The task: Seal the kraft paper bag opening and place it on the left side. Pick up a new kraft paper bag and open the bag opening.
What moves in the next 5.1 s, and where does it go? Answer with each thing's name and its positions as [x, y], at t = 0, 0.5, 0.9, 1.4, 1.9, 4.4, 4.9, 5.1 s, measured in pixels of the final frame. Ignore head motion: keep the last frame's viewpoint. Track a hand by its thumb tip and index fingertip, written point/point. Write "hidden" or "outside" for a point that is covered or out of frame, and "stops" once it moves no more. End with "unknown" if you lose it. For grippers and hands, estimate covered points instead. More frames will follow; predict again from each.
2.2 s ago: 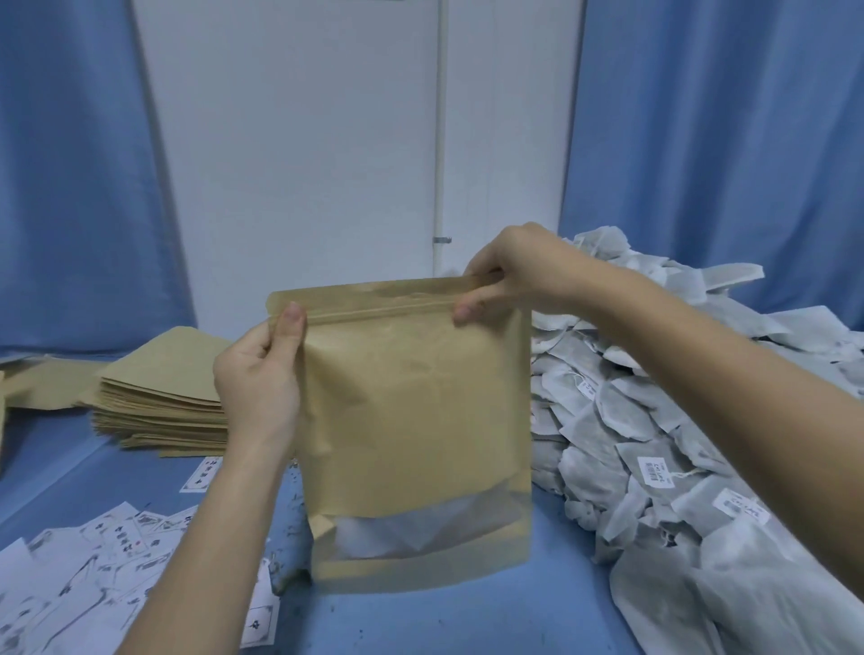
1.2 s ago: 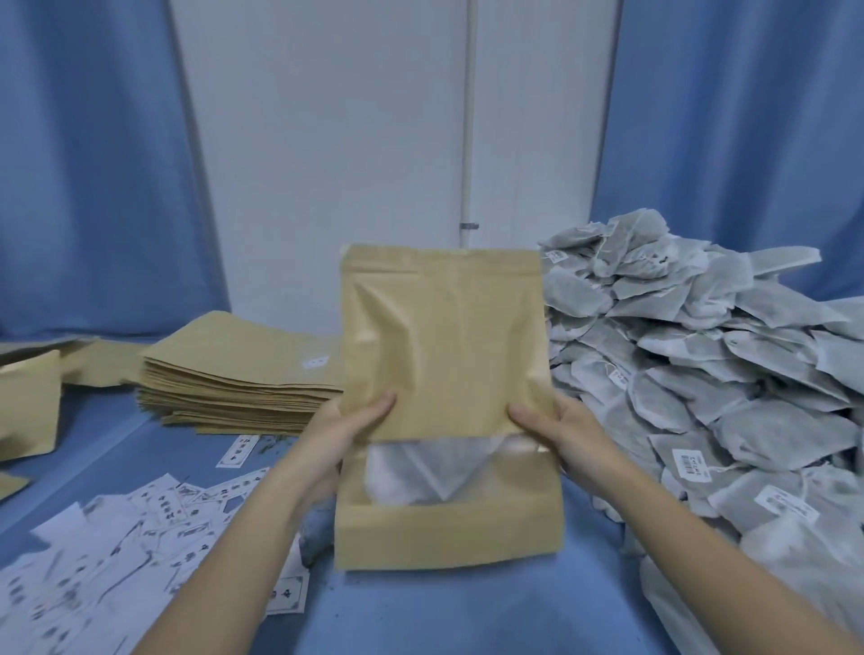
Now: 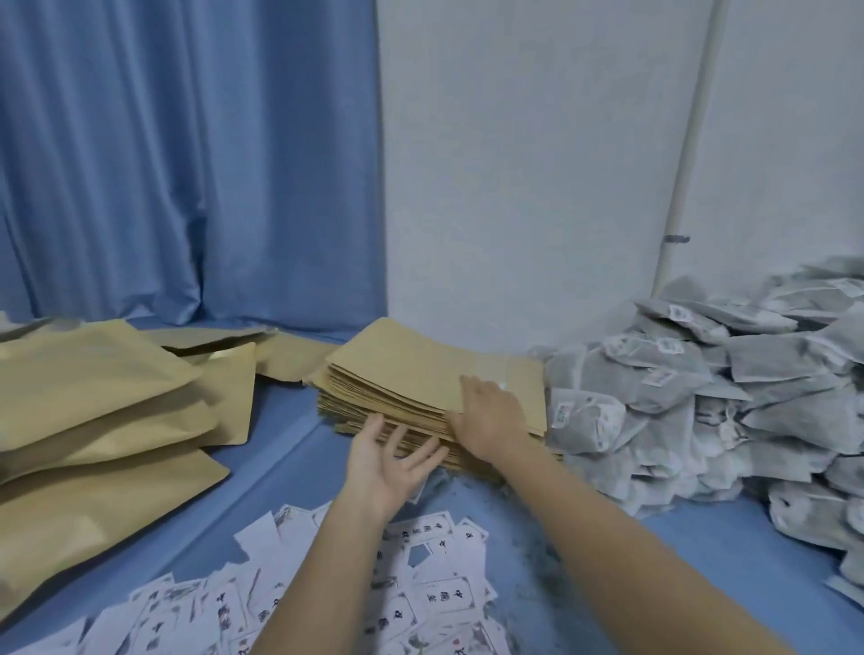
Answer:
kraft paper bag with window: [432, 371] [430, 414] hidden outside hidden outside outside outside
left hand: [391, 415]/[396, 421] [415, 402]/[440, 411] [432, 428]/[446, 336] [493, 589]/[552, 481] [655, 473]/[621, 475] outside/[850, 517] outside/[806, 515] outside/[817, 507]
right hand: [444, 408]/[465, 378] [497, 477]/[482, 449] [543, 455]/[506, 427] [692, 473]/[674, 477] [638, 522]/[636, 552] outside outside outside

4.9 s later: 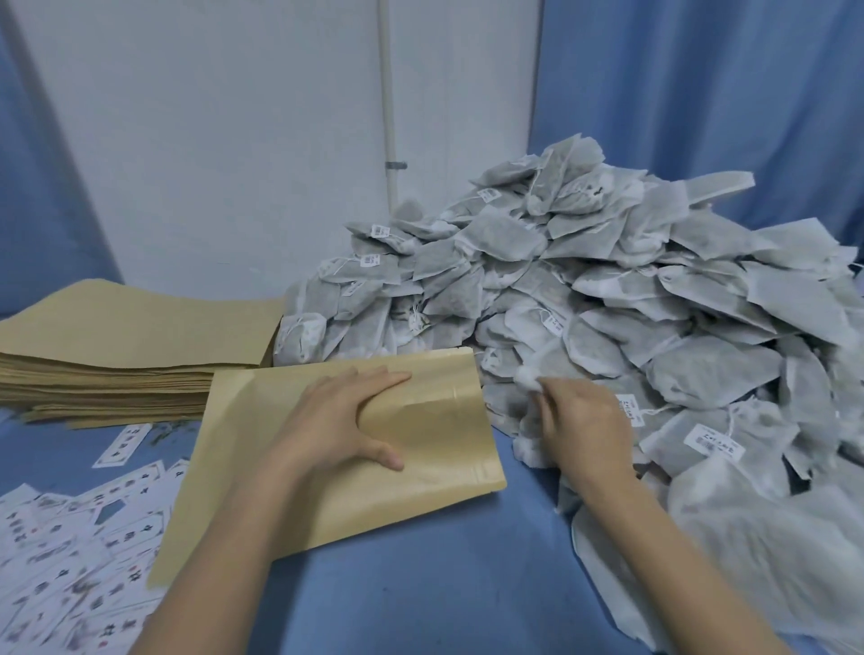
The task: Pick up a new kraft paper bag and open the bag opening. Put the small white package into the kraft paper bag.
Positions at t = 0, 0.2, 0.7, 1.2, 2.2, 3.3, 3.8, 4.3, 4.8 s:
kraft paper bag with window: [331, 452] [329, 450] [335, 457] [323, 465] [326, 467] [334, 470] [324, 467] [321, 464] [320, 458]
small white sachet: [535, 421] [535, 386] hidden hidden hidden hidden hidden hidden hidden
small white sachet: hidden hidden hidden [551, 374] [551, 374] [498, 411] hidden hidden hidden
small white sachet: [632, 405] [632, 405] [632, 405] [632, 405] [632, 405] [632, 405] [619, 402] [522, 362] [503, 399]
left hand: [407, 468]/[412, 365] [400, 461]/[404, 357] [397, 480]/[410, 366] [394, 480]/[402, 370] [398, 483]/[408, 377] [399, 486]/[415, 382] [394, 480]/[404, 379] [391, 474]/[398, 372] [391, 463]/[398, 364]
right hand: [538, 402]/[547, 406] [578, 344]/[568, 355] [459, 430]/[453, 420] [521, 407]/[522, 414] [521, 413]/[533, 394] [502, 400]/[486, 387] [554, 410]/[551, 398] [574, 342]/[563, 357] [512, 381]/[512, 392]

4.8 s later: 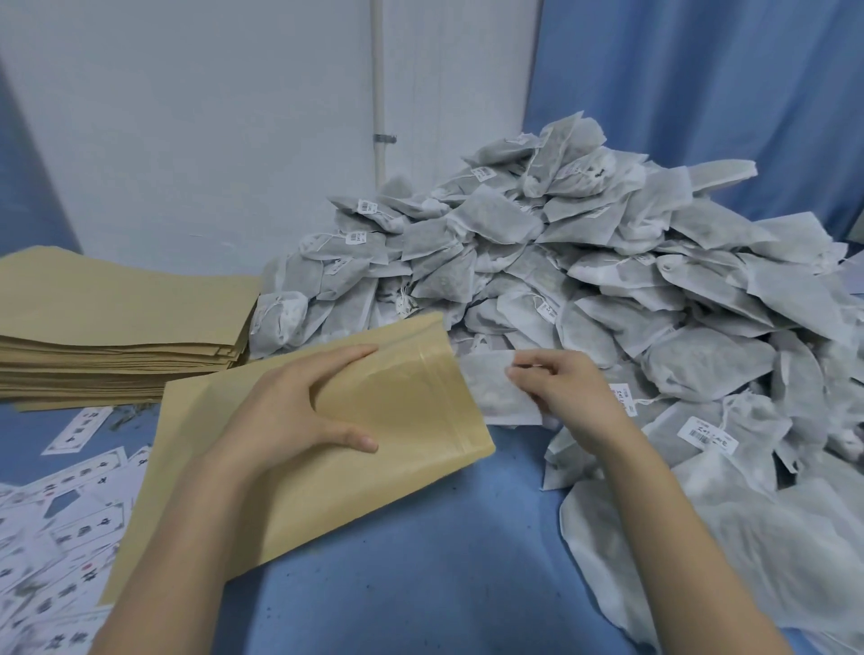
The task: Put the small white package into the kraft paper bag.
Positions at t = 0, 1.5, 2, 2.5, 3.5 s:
kraft paper bag with window: [300, 448] [359, 457] [345, 429] outside outside
left hand: [377, 454]/[387, 349] [414, 471]/[430, 352] [380, 447]/[413, 323] outside outside
right hand: [505, 369]/[506, 380] [473, 398]/[470, 412] unknown

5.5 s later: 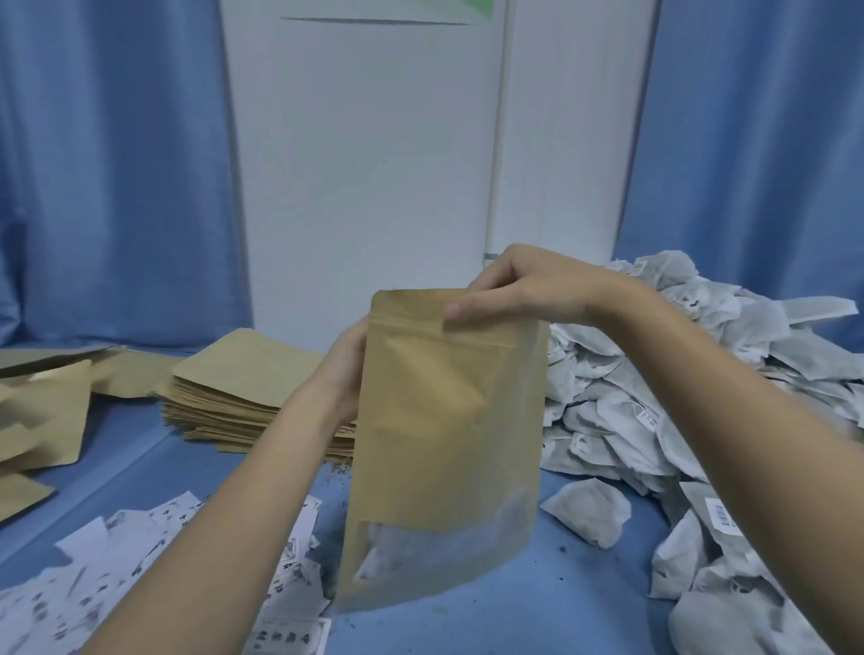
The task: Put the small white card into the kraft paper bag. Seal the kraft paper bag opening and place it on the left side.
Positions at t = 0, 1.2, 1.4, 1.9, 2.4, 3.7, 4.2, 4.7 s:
kraft paper bag with window: [445, 446] [448, 443] [439, 442] [412, 453] [447, 464] [474, 458] [470, 451] [451, 455]
left hand: [408, 304]/[440, 329] [411, 305]/[407, 314] [388, 309]/[381, 334] [381, 309]/[362, 339] [387, 320]/[367, 342] [402, 337]/[387, 326] [387, 329]/[381, 326] [381, 357]/[369, 347]
right hand: [439, 320]/[458, 340] [411, 323]/[435, 321] [405, 319]/[442, 317] [404, 336]/[420, 318] [452, 329]/[470, 325] [479, 345]/[542, 316] [415, 310]/[476, 322] [506, 264]/[540, 315]

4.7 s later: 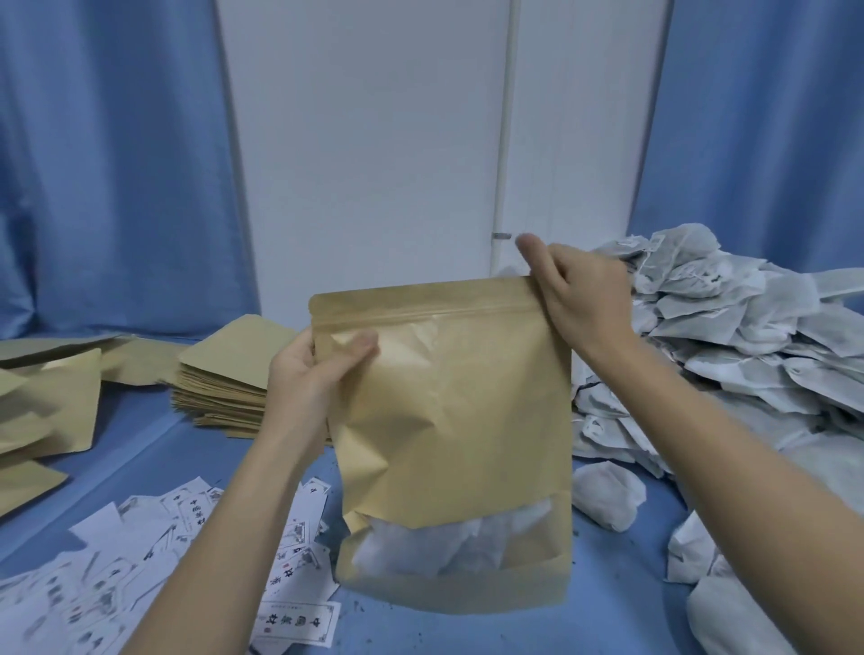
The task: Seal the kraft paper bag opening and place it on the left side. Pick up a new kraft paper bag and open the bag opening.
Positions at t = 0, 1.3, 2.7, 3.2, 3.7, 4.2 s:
kraft paper bag with window: [452, 443] outside stops
kraft paper bag with window: [240, 351] [260, 362] [238, 324] [282, 449] [264, 469] [287, 475]
left hand: [384, 338]/[372, 329] [120, 410]/[172, 404] [182, 428]/[210, 325] [340, 541]/[308, 439] [373, 387]/[360, 408] [367, 421]/[371, 435]
right hand: [515, 238]/[552, 292] [154, 365]/[148, 385] [344, 290]/[300, 311] [378, 401]/[379, 404] [364, 427]/[356, 427] [383, 432]/[375, 457]

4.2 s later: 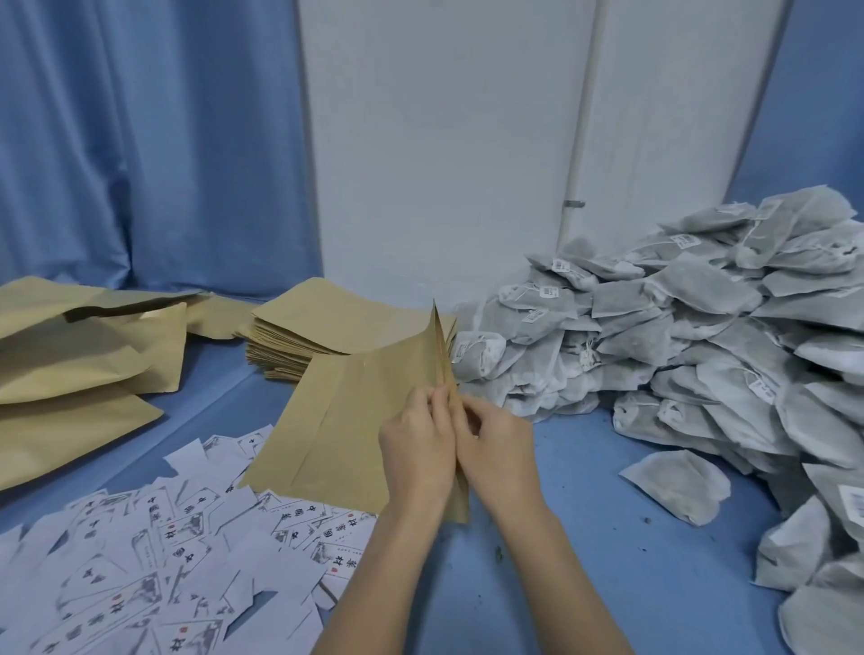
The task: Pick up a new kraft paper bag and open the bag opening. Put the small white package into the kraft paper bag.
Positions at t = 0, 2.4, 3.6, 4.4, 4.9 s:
kraft paper bag with window: [362, 425] [488, 435] [501, 450] [541, 446] [570, 439]
left hand: [435, 382]/[438, 398] [558, 470]/[597, 392] [561, 483]/[590, 405] [636, 467]/[635, 386] [646, 473]/[660, 385]
right hand: [451, 394]/[443, 419] [575, 432]/[575, 450] [603, 444]/[596, 434] [827, 413]/[815, 425] [680, 435]/[676, 451]

